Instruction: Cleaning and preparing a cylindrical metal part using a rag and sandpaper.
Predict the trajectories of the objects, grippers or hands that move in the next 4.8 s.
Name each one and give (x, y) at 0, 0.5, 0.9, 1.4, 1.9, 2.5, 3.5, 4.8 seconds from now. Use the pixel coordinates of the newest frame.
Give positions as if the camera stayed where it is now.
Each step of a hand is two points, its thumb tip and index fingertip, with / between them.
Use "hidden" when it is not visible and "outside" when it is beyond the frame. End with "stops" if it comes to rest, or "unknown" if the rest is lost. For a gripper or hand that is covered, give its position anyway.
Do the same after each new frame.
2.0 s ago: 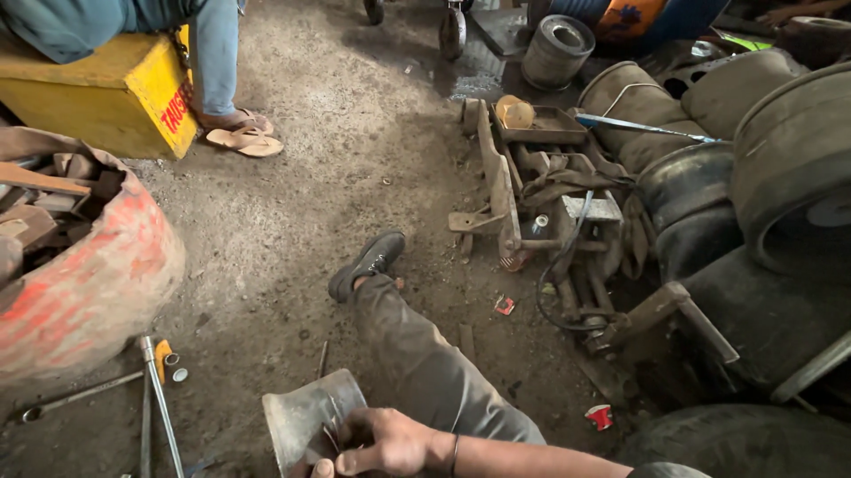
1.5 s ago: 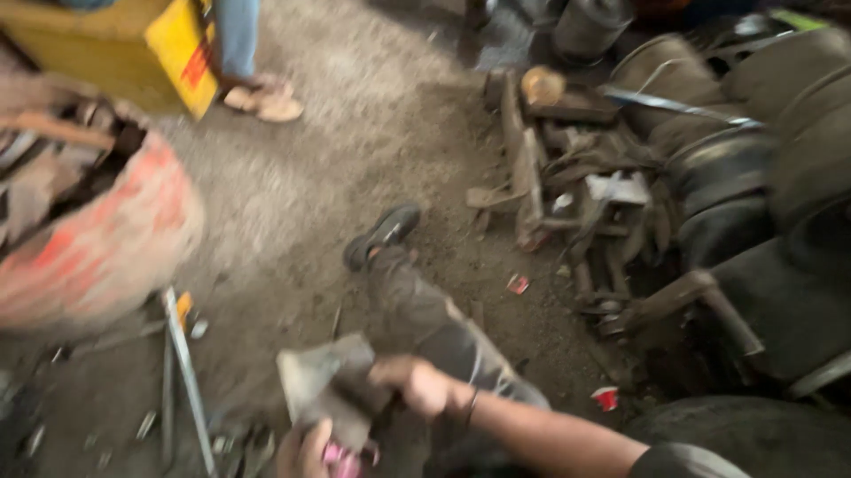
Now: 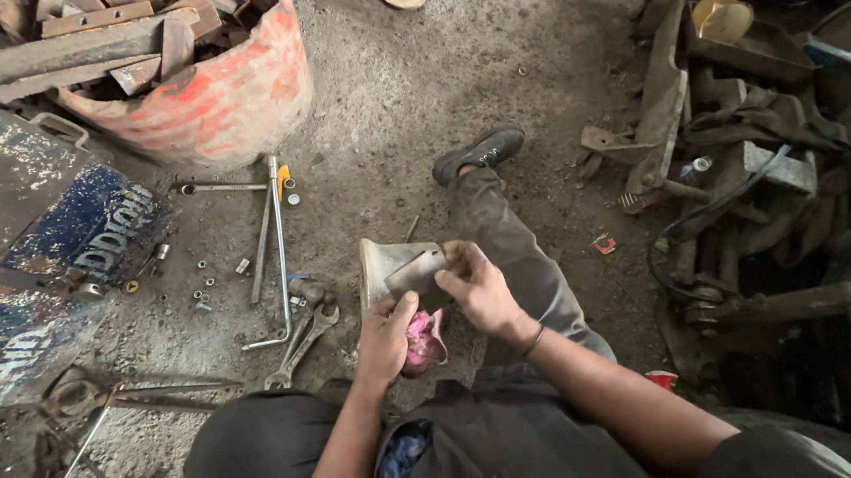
pink rag: (423, 341) (424, 350) (421, 373) (394, 330) (374, 298) stops
piece of sandpaper: (415, 274) (443, 292) (446, 304) (433, 269) (432, 270) (435, 272) (425, 264) (430, 258)
left hand: (413, 296)/(426, 295) (414, 300)/(425, 305) (430, 322)/(433, 322) (389, 292)/(362, 301) (389, 286)/(364, 290) stops
right hand: (443, 273)/(447, 257) (440, 275)/(418, 280) (442, 295)/(421, 304) (424, 281)/(425, 271) (427, 286)/(424, 276) (429, 277)/(429, 276) (425, 264)/(426, 264) (420, 257)/(435, 263)

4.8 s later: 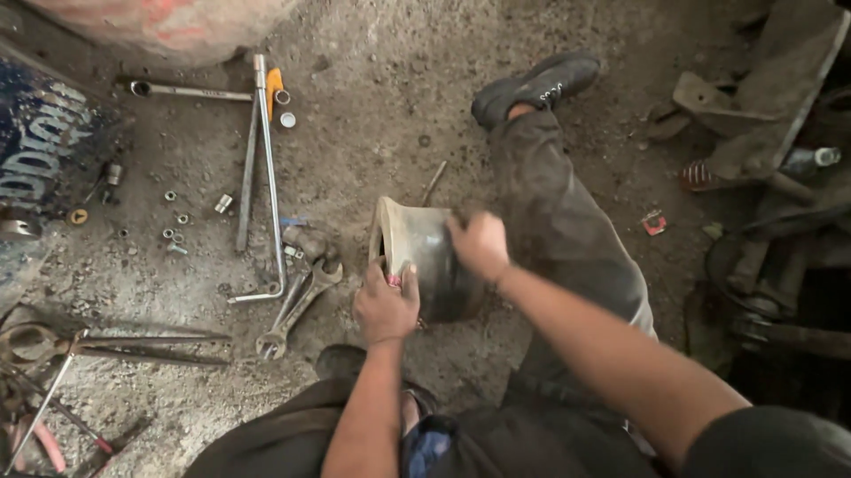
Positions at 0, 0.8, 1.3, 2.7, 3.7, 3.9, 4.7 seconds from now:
piece of sandpaper: (459, 220) (457, 239) (467, 262) (459, 243) (475, 260) (460, 235) (467, 244)
right hand: (448, 219)/(463, 225) (451, 236)/(459, 239) (454, 267)/(454, 259) (463, 252)/(460, 248) (470, 273)/(465, 269) (459, 242)/(461, 243) (466, 254)/(462, 250)

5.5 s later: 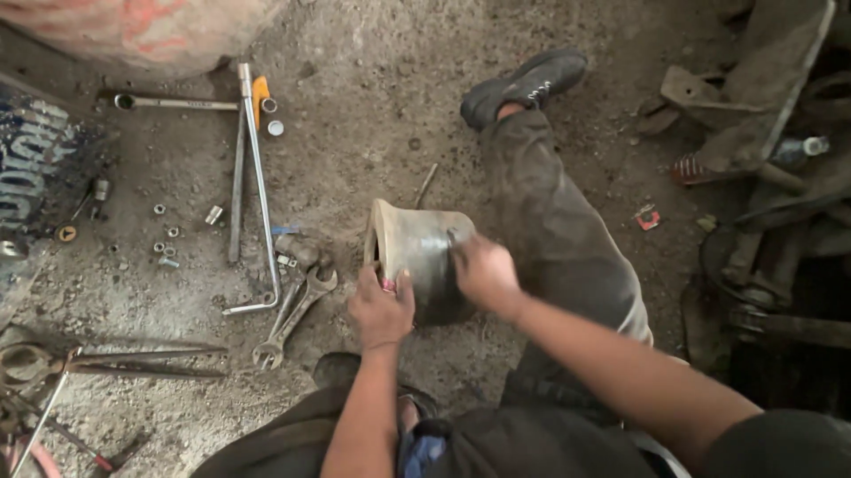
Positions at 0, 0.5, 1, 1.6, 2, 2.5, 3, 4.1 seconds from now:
cylindrical metal part: (422, 262) (425, 259) (435, 281) (417, 271) (423, 268) stops
pink rag: (388, 284) (386, 282) (413, 241) (429, 374) (379, 257) (383, 252) stops
piece of sandpaper: (459, 251) (489, 192) (477, 235) (470, 232) (478, 234) (471, 252) (460, 238) (459, 236)
left hand: (404, 274)/(378, 266) (404, 270)/(376, 265) (461, 203)/(437, 191) (446, 365)/(447, 359) (398, 261)/(353, 243) (403, 254)/(361, 240) (401, 254)/(370, 251) (401, 255)/(375, 252)
right hand: (455, 256)/(456, 249) (474, 198)/(484, 207) (468, 238)/(473, 232) (459, 239)/(477, 223) (468, 245)/(469, 230) (466, 288)/(455, 255) (457, 269)/(451, 243) (457, 270)/(455, 255)

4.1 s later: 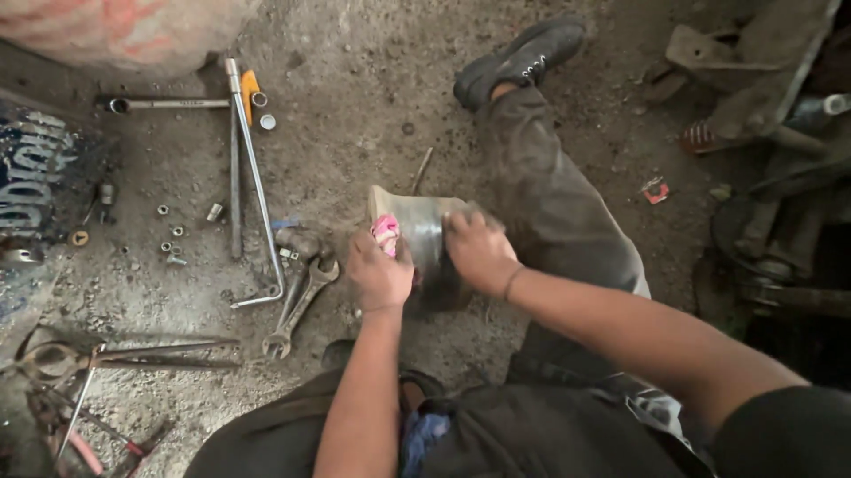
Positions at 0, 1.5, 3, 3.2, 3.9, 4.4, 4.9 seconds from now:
pink rag: (386, 234) (393, 231) (397, 216) (398, 215) (392, 223) (392, 248) (388, 260)
piece of sandpaper: (460, 218) (481, 240) (453, 249) (452, 280) (451, 235) (461, 254) (461, 259)
left hand: (401, 239)/(374, 237) (402, 236)/(376, 232) (409, 228)/(370, 210) (409, 226)/(372, 202) (408, 231)/(372, 222) (405, 253)/(371, 240) (402, 265)/(376, 258)
right hand: (460, 253)/(457, 237) (467, 270)/(462, 248) (461, 275)/(448, 242) (465, 320)/(448, 286) (452, 239)/(446, 223) (463, 275)/(453, 250) (466, 284)/(452, 255)

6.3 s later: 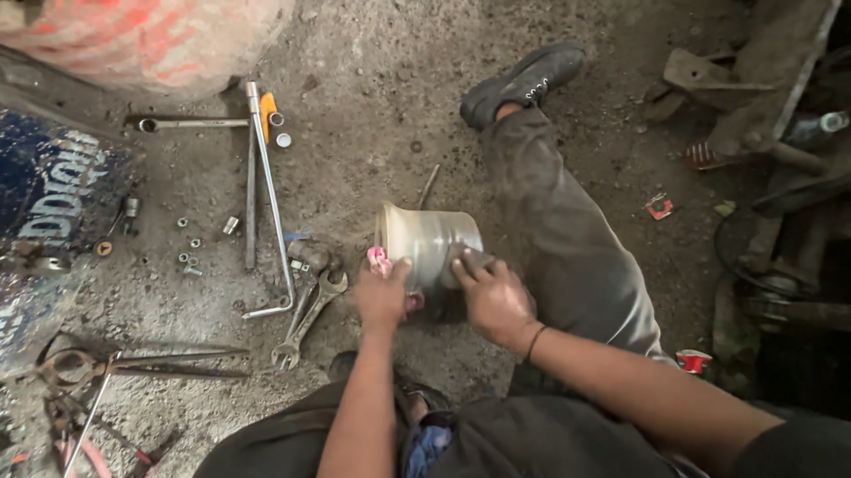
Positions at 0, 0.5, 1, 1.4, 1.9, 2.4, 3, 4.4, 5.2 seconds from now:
cylindrical metal part: (428, 263) (428, 245) (415, 237) (428, 259) (425, 267) (423, 270) (424, 262) stops
pink rag: (380, 263) (375, 259) (373, 248) (378, 258) (376, 267) (377, 258) (377, 254) (376, 258) (376, 242)
piece of sandpaper: (471, 260) (463, 246) (440, 230) (456, 251) (450, 242) (452, 247) (461, 252) (457, 234) (453, 233)
left hand: (410, 264)/(381, 266) (401, 257)/(381, 237) (402, 252)/(392, 235) (404, 264)/(380, 258) (399, 262)/(375, 265) (400, 256)/(369, 257) (399, 254)/(370, 254) (399, 256)/(374, 256) (397, 243)/(369, 245)
right hand: (473, 289)/(460, 258) (468, 268)/(459, 241) (438, 247)/(441, 227) (455, 277)/(449, 255) (448, 264)/(445, 246) (457, 271)/(453, 250) (450, 268)/(449, 244) (457, 249)/(462, 245) (452, 252)/(454, 240)

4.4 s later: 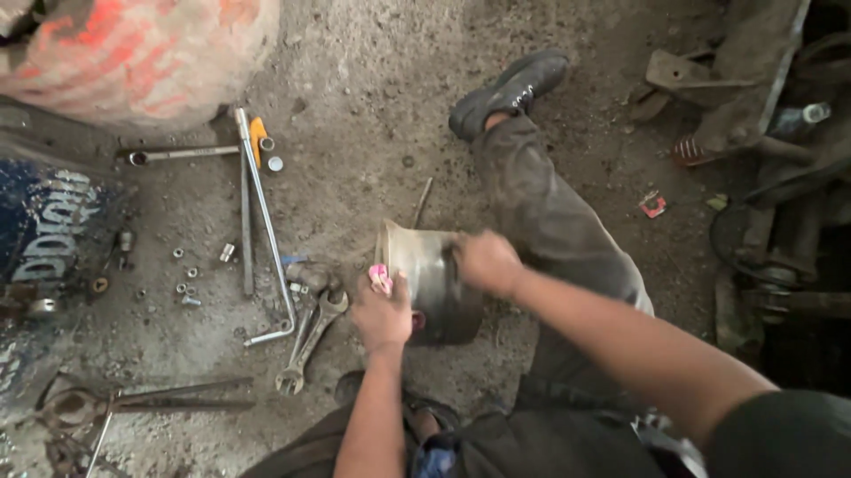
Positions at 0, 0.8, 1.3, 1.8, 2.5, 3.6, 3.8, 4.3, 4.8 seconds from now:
pink rag: (380, 279) (379, 263) (382, 258) (384, 259) (390, 235) (401, 247) (400, 249) (397, 251) (389, 253)
piece of sandpaper: (460, 248) (456, 248) (466, 280) (464, 270) (464, 279) (458, 257) (459, 282) (461, 262) (454, 243)
left hand: (403, 275)/(378, 277) (401, 262)/(373, 266) (400, 256)/(376, 270) (396, 259)/(373, 265) (406, 236)/(393, 235) (400, 221)/(383, 234) (400, 221)/(384, 232) (399, 225)/(383, 234) (398, 231)/(377, 238)
right hand: (461, 263)/(466, 259) (457, 267)/(457, 254) (472, 304)/(459, 269) (460, 291)/(451, 261) (469, 307)/(456, 272) (458, 286)/(452, 256) (464, 309)/(452, 270) (458, 282)/(453, 254) (460, 247)/(467, 247)

